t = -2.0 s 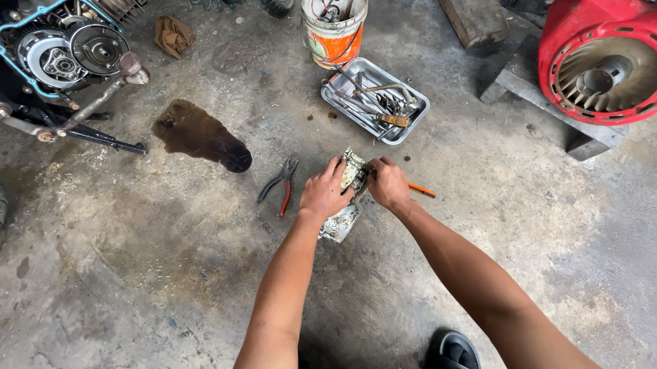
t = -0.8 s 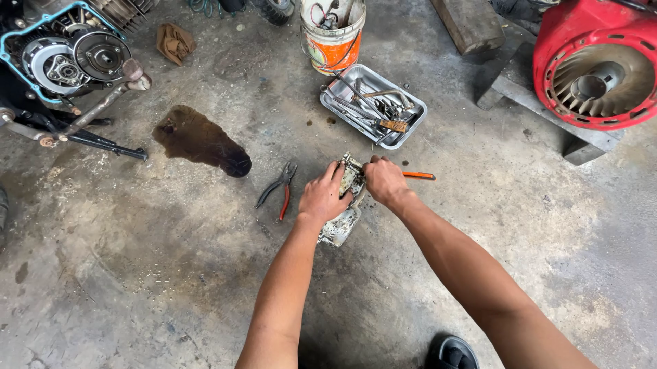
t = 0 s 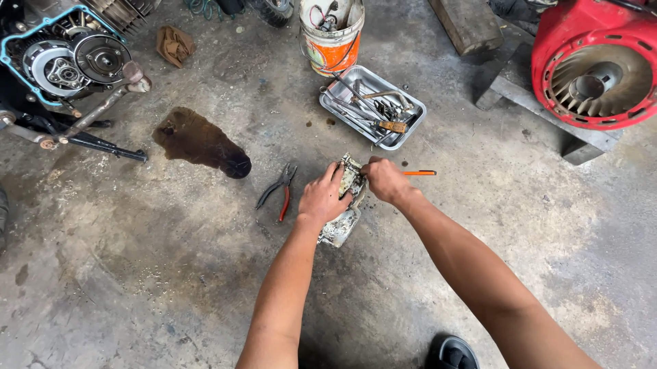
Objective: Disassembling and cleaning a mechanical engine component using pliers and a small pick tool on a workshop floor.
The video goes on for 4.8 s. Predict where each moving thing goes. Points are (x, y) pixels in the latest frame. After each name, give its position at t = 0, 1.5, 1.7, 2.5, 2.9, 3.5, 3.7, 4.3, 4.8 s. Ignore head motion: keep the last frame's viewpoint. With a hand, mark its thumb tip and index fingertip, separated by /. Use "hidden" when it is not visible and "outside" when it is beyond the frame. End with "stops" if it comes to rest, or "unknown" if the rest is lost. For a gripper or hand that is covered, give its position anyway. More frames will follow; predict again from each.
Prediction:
worn white metal engine cover: (344, 204) (342, 205) (342, 205) (341, 203) (337, 202) (341, 203) (340, 204) (333, 203) (322, 204)
orange utility knife: (403, 173) (376, 177) (376, 176) (372, 174) (371, 174) (374, 174) (374, 175) (373, 174) (366, 178)

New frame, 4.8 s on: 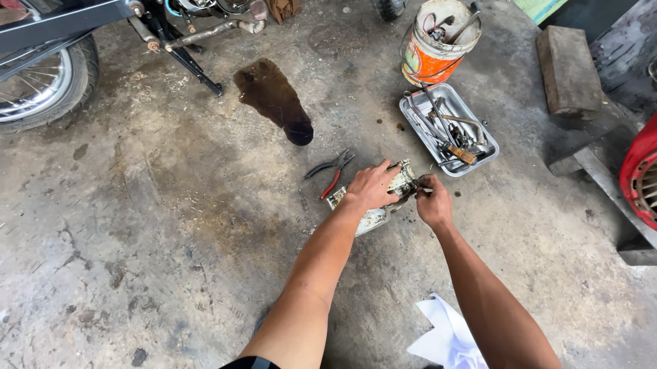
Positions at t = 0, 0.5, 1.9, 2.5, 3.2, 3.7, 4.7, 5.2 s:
worn white metal engine cover: (374, 199) (359, 197) stops
orange utility knife: (424, 192) (405, 186) (407, 212) (392, 224) (380, 225) (382, 224) (405, 196) (427, 215)
left hand: (394, 195)/(399, 169) (378, 192)/(385, 165) stops
right hand: (420, 189)/(418, 181) (404, 181)/(401, 175) (401, 186)/(399, 181) (393, 189)/(395, 188) (389, 187)/(393, 196) (390, 185)/(394, 195) (399, 191)/(398, 186) (407, 193)/(407, 188)

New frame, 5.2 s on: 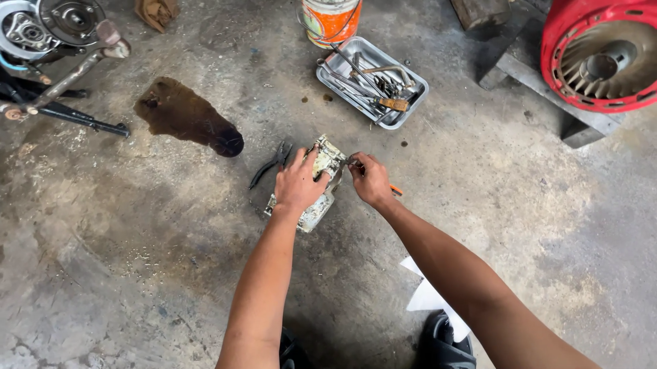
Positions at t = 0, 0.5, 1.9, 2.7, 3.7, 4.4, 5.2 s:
orange utility knife: (379, 179) (354, 169) (355, 175) (354, 175) (379, 192) (372, 193) (351, 174)

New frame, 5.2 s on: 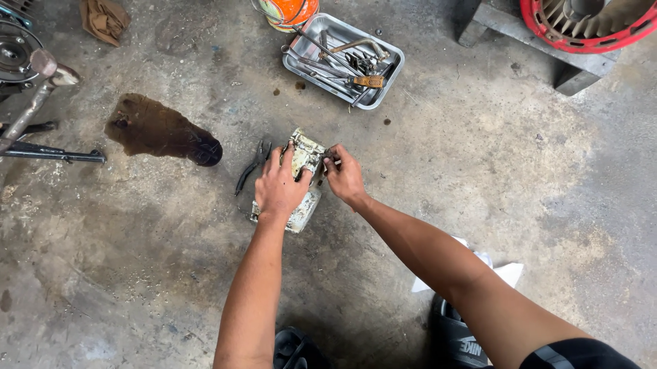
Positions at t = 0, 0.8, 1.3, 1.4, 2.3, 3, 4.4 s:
orange utility knife: (334, 167) (339, 198) (340, 197) (340, 200) (334, 172) (358, 189) (368, 166)

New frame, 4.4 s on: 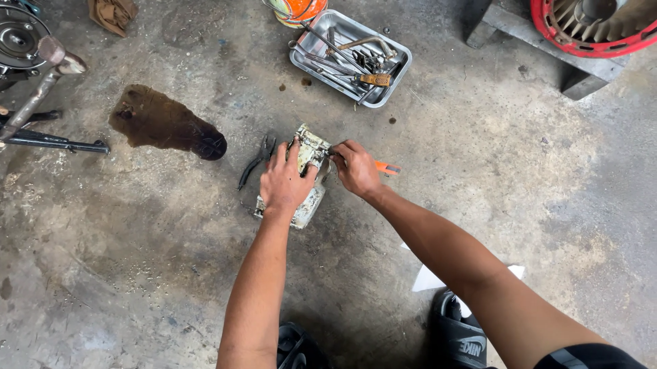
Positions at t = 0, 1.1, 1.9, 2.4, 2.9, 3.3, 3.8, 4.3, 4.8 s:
orange utility knife: (373, 164) (373, 152) (373, 150) (373, 155) (373, 160) (371, 162) (372, 157) (372, 159) (367, 165)

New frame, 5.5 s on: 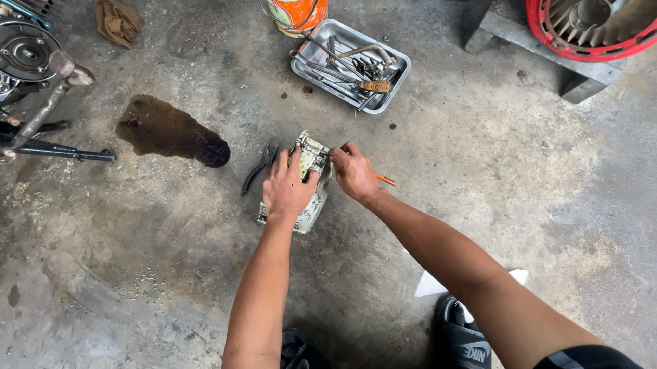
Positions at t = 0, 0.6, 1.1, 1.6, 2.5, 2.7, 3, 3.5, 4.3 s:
orange utility knife: (369, 171) (367, 173) (365, 173) (364, 172) (368, 171) (368, 169) (343, 163) (349, 165) (363, 166)
left hand: (311, 172)/(299, 151) (314, 169)/(298, 149) (315, 167)/(298, 149) (313, 168)/(298, 148) (313, 171)/(297, 148) (312, 171)/(297, 148) (313, 172)/(299, 148) (302, 173)/(301, 152) (296, 166)/(300, 155)
right hand: (332, 158)/(331, 157) (328, 157)/(328, 158) (331, 161)/(329, 160) (334, 159)/(331, 155) (334, 157)/(333, 155) (333, 158)/(330, 154) (334, 163)/(333, 159) (347, 168)/(346, 159) (356, 172)/(355, 161)

